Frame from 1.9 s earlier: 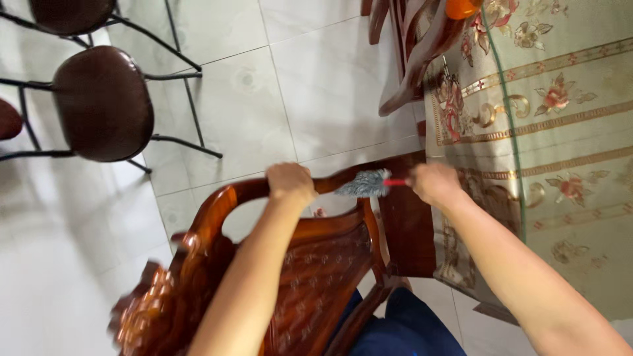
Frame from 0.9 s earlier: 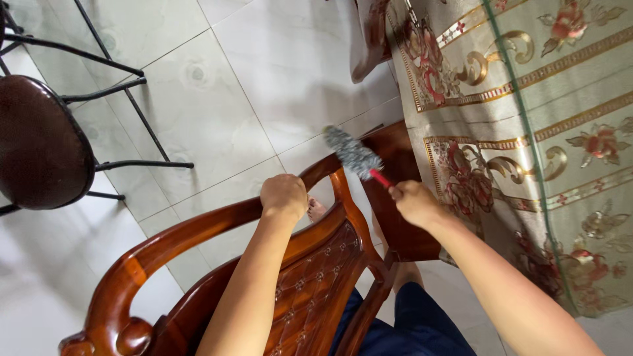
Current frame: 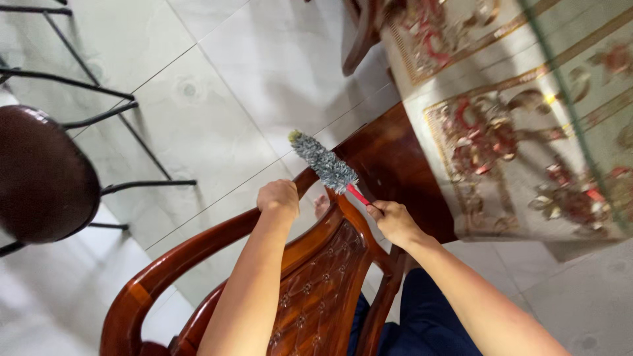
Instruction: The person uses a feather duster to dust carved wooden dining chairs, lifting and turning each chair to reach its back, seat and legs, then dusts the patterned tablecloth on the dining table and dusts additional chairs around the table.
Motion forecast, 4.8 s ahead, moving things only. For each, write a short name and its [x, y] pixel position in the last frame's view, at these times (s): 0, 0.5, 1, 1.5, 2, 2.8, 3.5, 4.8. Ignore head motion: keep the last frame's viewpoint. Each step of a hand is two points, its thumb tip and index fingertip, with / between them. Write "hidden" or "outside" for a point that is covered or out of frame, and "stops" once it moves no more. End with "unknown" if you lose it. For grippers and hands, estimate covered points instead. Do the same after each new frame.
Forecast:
gray duster with red handle: [333, 172] [291, 214] [312, 202] [290, 202] [262, 204] [244, 204] [303, 219] [248, 242]
carved wooden dining chair: [334, 257] [304, 276] [298, 277] [276, 276] [263, 285] [267, 287] [265, 290] [254, 297]
left hand: [289, 208]/[288, 198] [253, 234]/[247, 221] [251, 259]/[234, 236] [214, 239]/[216, 229] [207, 249]/[202, 236] [239, 249]/[225, 228] [251, 277]/[229, 269] [222, 275]/[200, 269]
right hand: [368, 207]/[370, 208] [332, 247]/[330, 243] [338, 231]/[339, 229] [316, 232]/[318, 230] [300, 225]/[298, 227] [297, 205]/[301, 205] [360, 239]/[365, 235] [306, 238]/[320, 254]

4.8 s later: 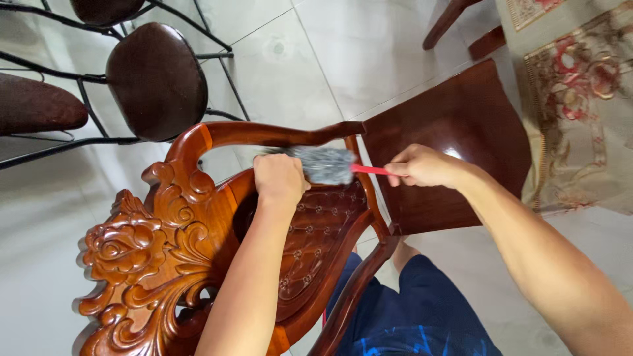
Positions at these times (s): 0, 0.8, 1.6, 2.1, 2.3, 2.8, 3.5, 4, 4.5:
gray duster with red handle: [331, 166] [406, 179] [396, 180] [400, 193] [395, 184] [343, 173] [359, 203] [362, 208] [368, 210]
carved wooden dining chair: [331, 213] [342, 209] [345, 214] [343, 218] [345, 214] [326, 206] [336, 216] [318, 222] [299, 228]
left hand: [308, 186]/[290, 178] [331, 187]/[307, 176] [338, 196]/[326, 185] [338, 193]/[326, 182] [334, 196]/[319, 175] [273, 158]/[266, 144] [258, 147]/[253, 133] [248, 176]/[233, 159] [239, 192]/[226, 172]
right hand: [386, 170]/[396, 188] [456, 200]/[458, 209] [432, 191]/[432, 192] [435, 204]/[433, 205] [429, 205]/[428, 208] [406, 211]/[397, 211] [430, 236]/[427, 233] [417, 239]/[415, 239] [413, 243]/[413, 243]

